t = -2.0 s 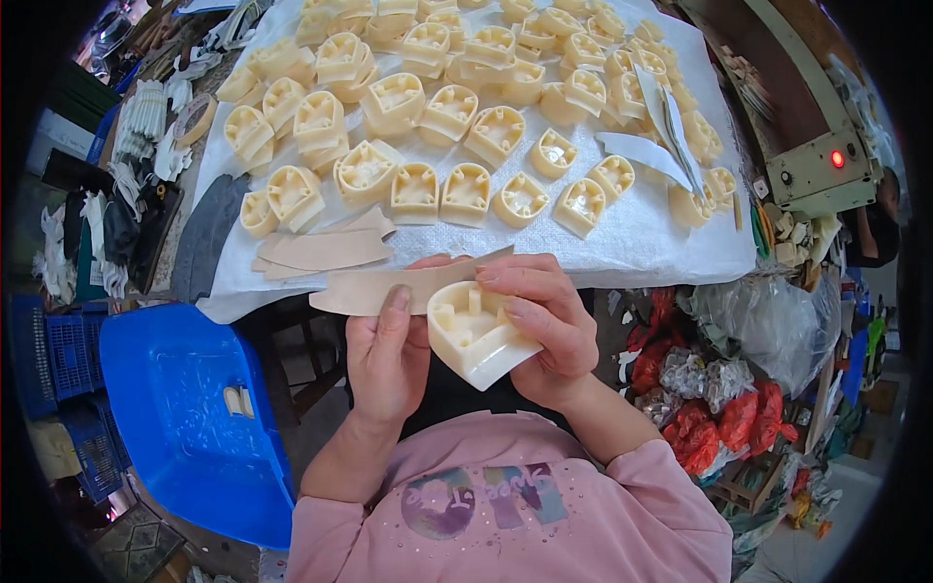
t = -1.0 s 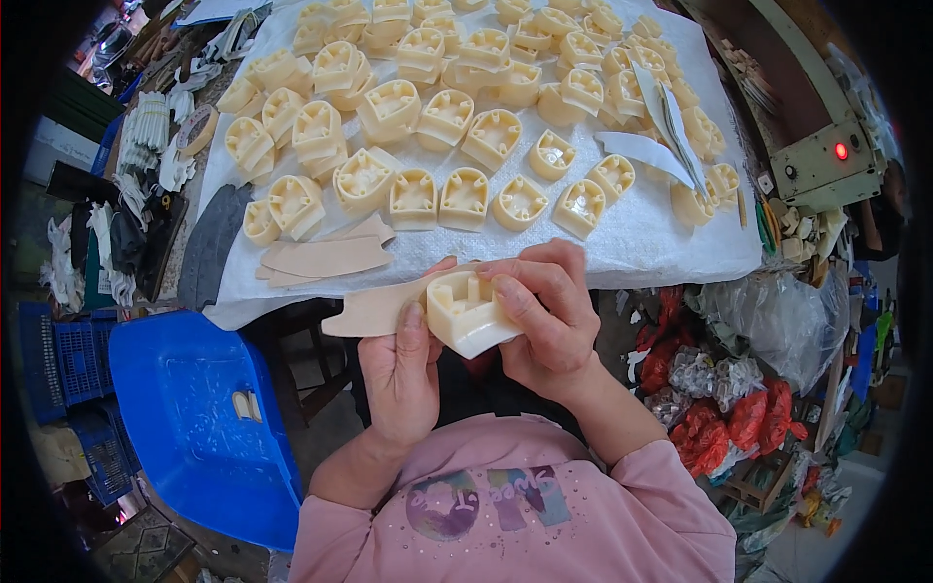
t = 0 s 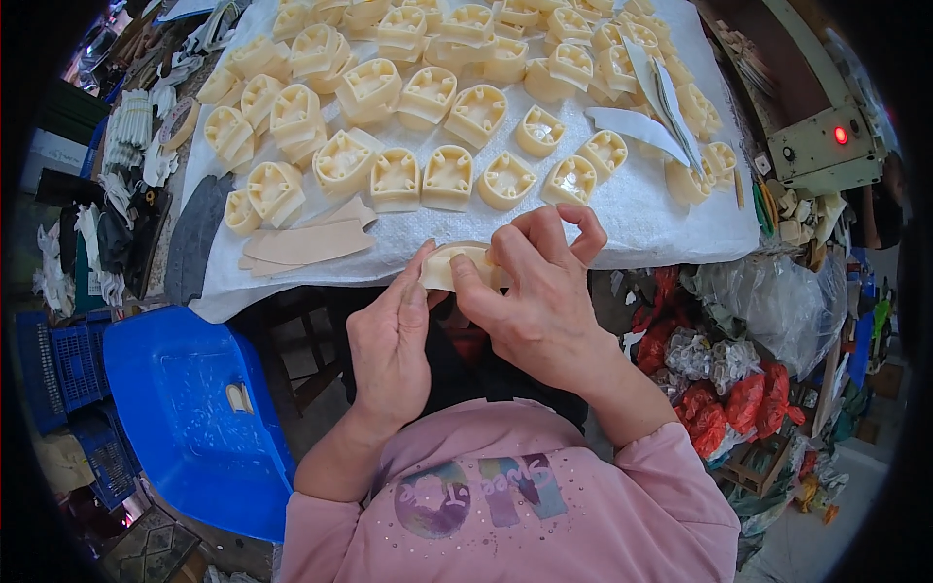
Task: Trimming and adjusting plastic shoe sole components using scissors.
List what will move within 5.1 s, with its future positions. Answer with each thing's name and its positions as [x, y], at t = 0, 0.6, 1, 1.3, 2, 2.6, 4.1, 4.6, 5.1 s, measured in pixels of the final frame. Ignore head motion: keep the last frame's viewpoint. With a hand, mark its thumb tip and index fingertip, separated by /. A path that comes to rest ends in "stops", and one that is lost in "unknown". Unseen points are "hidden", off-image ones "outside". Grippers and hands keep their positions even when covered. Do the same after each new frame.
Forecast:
cream plastic shoe heel: [455, 267] [468, 290] [471, 305] [472, 315] [453, 317] [474, 299] [467, 296] [486, 319] [473, 304]
beige leather strip: [455, 245] [442, 289] [456, 319] [471, 309] [484, 278] [485, 274] [463, 281] [489, 297] [489, 282]
left hand: [416, 284]/[428, 248] [434, 308]/[431, 265] [456, 297]/[446, 292] [465, 301]/[448, 309] [450, 338]/[437, 339] [466, 333]/[472, 328] [460, 329]/[467, 324] [479, 333]/[469, 332] [462, 303]/[446, 293]
right hand: [485, 297]/[458, 277] [490, 304]/[470, 275] [496, 320]/[471, 290] [491, 333]/[466, 300] [497, 310]/[486, 296] [524, 293]/[489, 280] [502, 288]/[482, 286] [496, 315]/[472, 263] [492, 295]/[480, 265]

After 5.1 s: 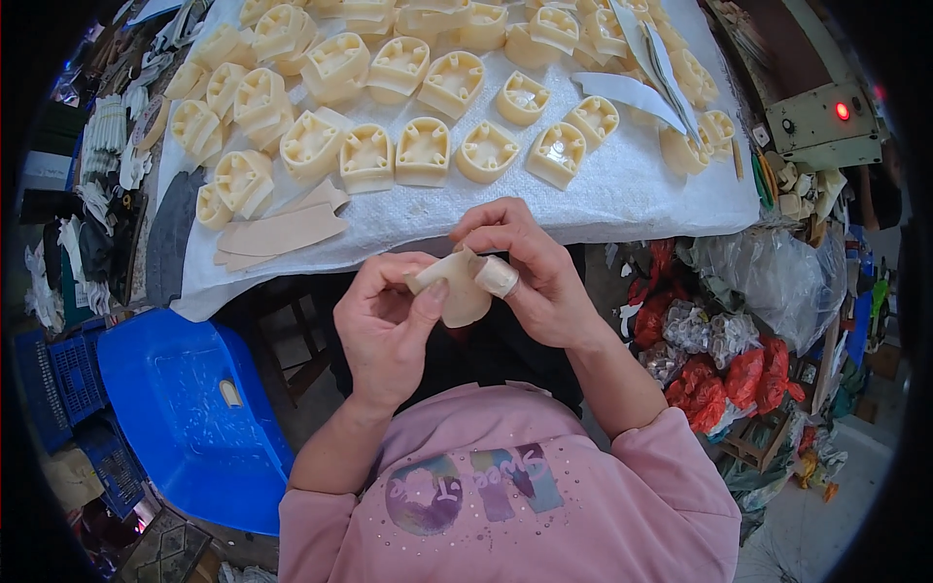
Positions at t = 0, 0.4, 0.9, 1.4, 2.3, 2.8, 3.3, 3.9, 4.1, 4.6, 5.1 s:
cream plastic shoe heel: [453, 287] [467, 290] [466, 291] [476, 275] [464, 319] [441, 291] [433, 284] [447, 281] [453, 297] [455, 285] [439, 260]
beige leather strip: [469, 262] [476, 265] [471, 261] [478, 227] [463, 281] [425, 255] [421, 245] [462, 244] [456, 263] [461, 245] [443, 226]
left hand: [441, 287]/[424, 277] [458, 289]/[445, 277] [469, 321]/[466, 313] [440, 351]/[446, 263] [419, 298]/[446, 231] [410, 268]/[409, 204] [408, 275]/[407, 215] [480, 319]/[437, 239] [463, 323]/[445, 249] [482, 287]/[436, 250] [455, 269]/[407, 235]
right hand: [475, 277]/[459, 245] [483, 276]/[478, 259] [492, 297]/[465, 215] [487, 321]/[484, 188] [463, 295]/[441, 265] [447, 288]/[426, 248] [463, 287]/[431, 238] [473, 273]/[458, 233] [478, 234]/[457, 253] [480, 252]/[459, 240] [442, 282]/[452, 208]

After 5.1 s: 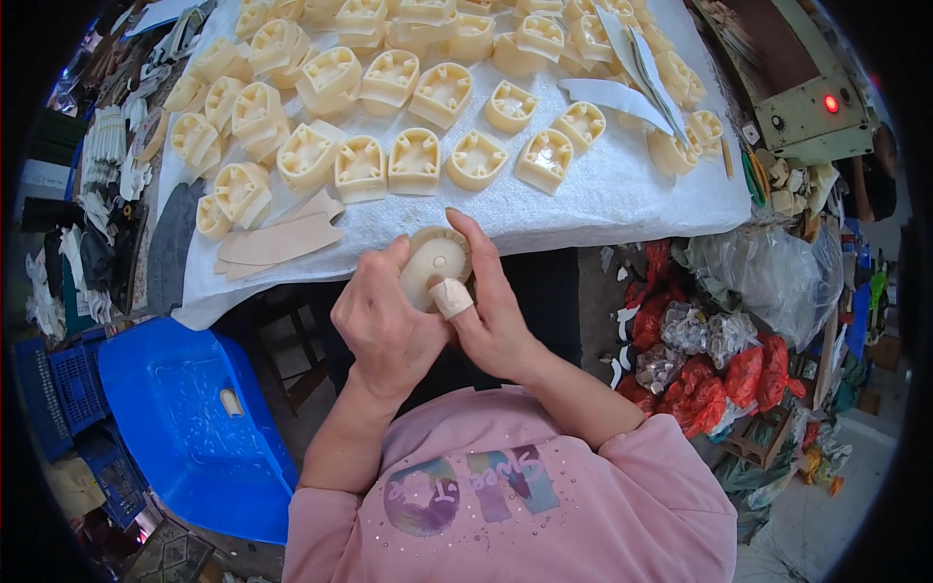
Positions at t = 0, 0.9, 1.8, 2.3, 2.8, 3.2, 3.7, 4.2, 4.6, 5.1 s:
cream plastic shoe heel: [434, 267] [467, 295] [455, 308] [444, 293] [459, 299] [457, 289] [484, 292] [512, 264] [498, 244] [484, 253]
beige leather strip: [437, 233] [440, 289] [451, 275] [461, 273] [476, 282] [473, 272] [494, 270] [498, 283] [489, 265] [475, 276]
green and orange scissors: [755, 175] [755, 175] [755, 175] [755, 175] [755, 175] [755, 175] [755, 175] [755, 175] [754, 171] [749, 244]
left hand: [450, 275]/[403, 243] [439, 317]/[448, 318] [446, 327]/[445, 326] [438, 310]/[434, 307] [458, 321]/[442, 308] [449, 310]/[440, 305] [486, 332]/[476, 304] [515, 315]/[508, 266] [490, 282]/[489, 194] [480, 285]/[481, 217]
right hand: [437, 287]/[446, 216] [477, 261]/[444, 260] [477, 330]/[461, 297] [496, 297]/[491, 264] [483, 313]/[477, 304] [494, 310]/[510, 273] [510, 298]/[510, 288] [664, 222]/[671, 212] [761, 190]/[764, 160] [747, 233]/[727, 221]

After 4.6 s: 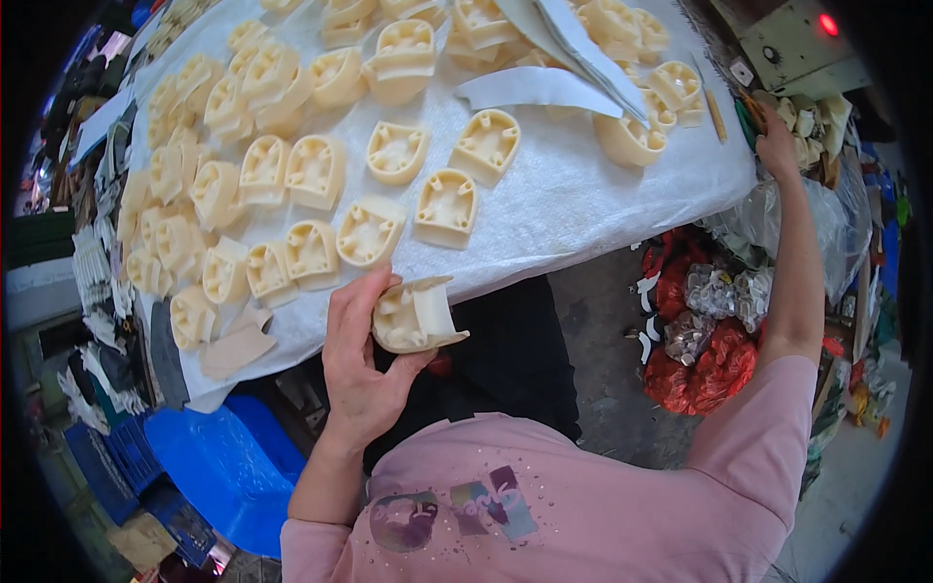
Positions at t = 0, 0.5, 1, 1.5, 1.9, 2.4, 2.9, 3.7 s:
cream plastic shoe heel: [414, 316] [402, 329] [407, 347] [409, 349] [411, 347] [410, 338] [420, 342] [430, 340]
beige leather strip: [408, 343] [398, 356] [404, 372] [406, 374] [407, 372] [406, 363] [415, 367] [423, 364]
green and orange scissors: [751, 114] [747, 239] [509, 398] [501, 390] [498, 394] [511, 387] [502, 388] [504, 391]
left hand: [421, 351]/[386, 272] [414, 354]/[381, 302] [410, 361]/[391, 331] [411, 362]/[392, 333] [410, 361]/[396, 330] [409, 353]/[393, 316] [414, 358]/[409, 324] [415, 354]/[420, 319]
right hand: [763, 135]/[760, 98] [745, 222]/[720, 202] [513, 437]/[507, 384] [498, 428]/[494, 382] [490, 432]/[490, 395] [499, 429]/[503, 377] [498, 426]/[491, 383] [487, 427]/[491, 392]

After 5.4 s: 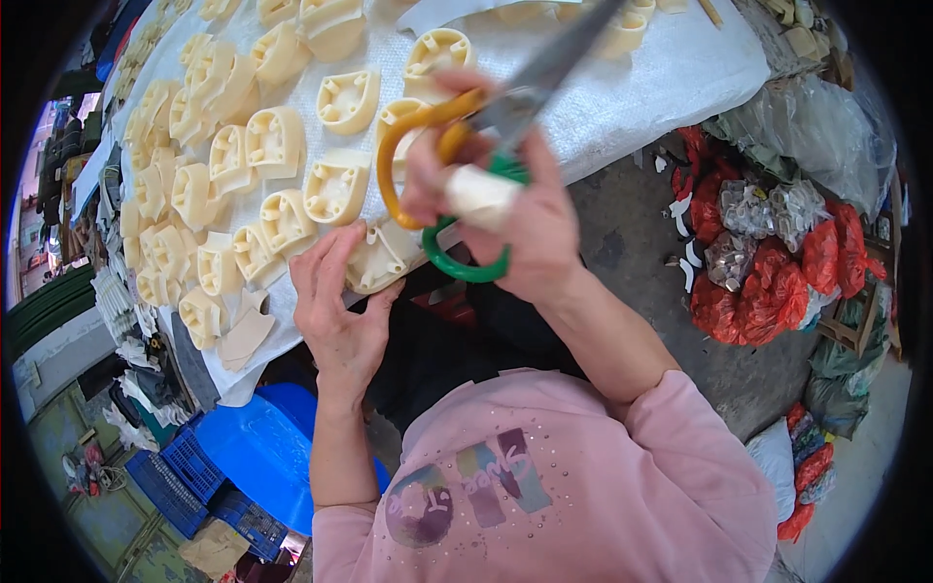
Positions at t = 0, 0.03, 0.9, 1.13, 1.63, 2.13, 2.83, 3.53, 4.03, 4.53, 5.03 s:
cream plastic shoe heel: [379, 258] [383, 255] [387, 243] [342, 275] [276, 421] [287, 420] stops
beige leather strip: [373, 284] [375, 284] [384, 275] [339, 307] [277, 430] hidden hidden hidden hidden hidden hidden
green and orange scissors: [513, 109] [545, 105] [516, 36] [468, 49] [447, 51] [453, 56] stops
beige leather strip: [246, 337] [246, 337] [246, 337] [246, 337] [246, 337] [235, 340] [254, 332] [274, 290] [303, 312] [288, 308] [280, 322]
cream plastic shoe heel: [399, 128] [399, 128] [399, 128] [399, 128] [399, 128] [399, 128] [399, 128] [399, 128] [418, 125] [438, 148] [359, 320]
left hand: [391, 283]/[361, 229] [391, 282]/[360, 228] [398, 278]/[360, 235] [359, 309]/[304, 272] [284, 419]/[267, 419] [268, 408]/[252, 401] [287, 359]/[254, 340] [339, 366]/[328, 322] [283, 313]/[292, 265] [274, 317]/[292, 266] [281, 328]/[298, 273]
right hand: [448, 187]/[424, 92] [436, 194]/[413, 100] [503, 87]/outside [493, 93]/[487, 25] [430, 134]/[404, 111] [283, 313]/[266, 316] [298, 308]/[258, 312] [363, 265]/[324, 257] [473, 153]/[419, 120] [489, 184]/[419, 139] [379, 310]/[322, 274]

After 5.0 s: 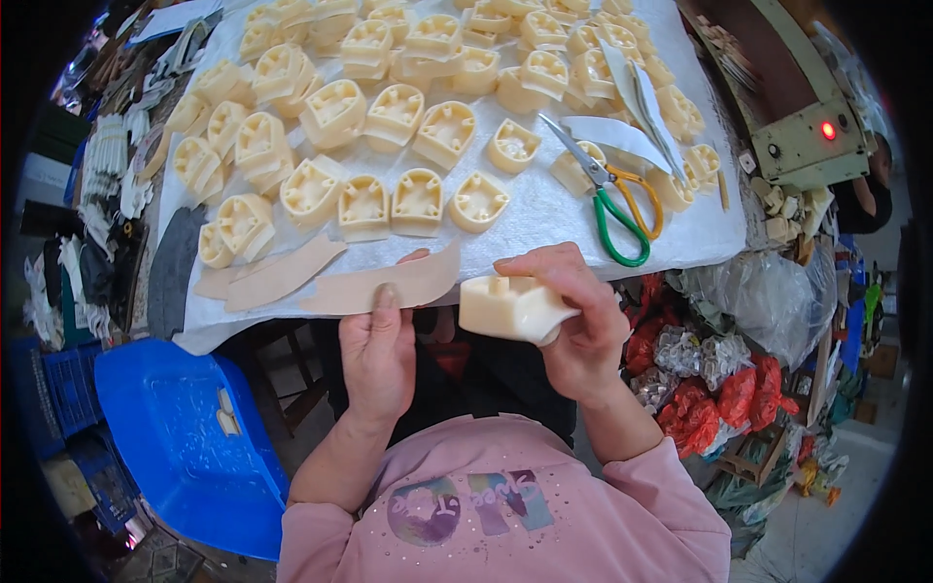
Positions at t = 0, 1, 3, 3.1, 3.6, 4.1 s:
beige leather strip: [383, 284] [378, 316] [451, 289] [452, 286] [454, 322] [458, 339]
cream plastic shoe heel: [510, 308] [456, 324] [468, 304] [468, 300] [471, 311] [465, 340]
left hand: [377, 290]/[404, 253] [388, 322]/[426, 273] [431, 312]/[441, 292] [432, 315]/[439, 292] [452, 337]/[450, 308] [477, 345]/[454, 336]
right hand: [506, 310]/[526, 258] [471, 314]/[473, 296] [487, 329]/[478, 320] [487, 328]/[477, 319] [487, 339]/[469, 308] [491, 353]/[462, 332]

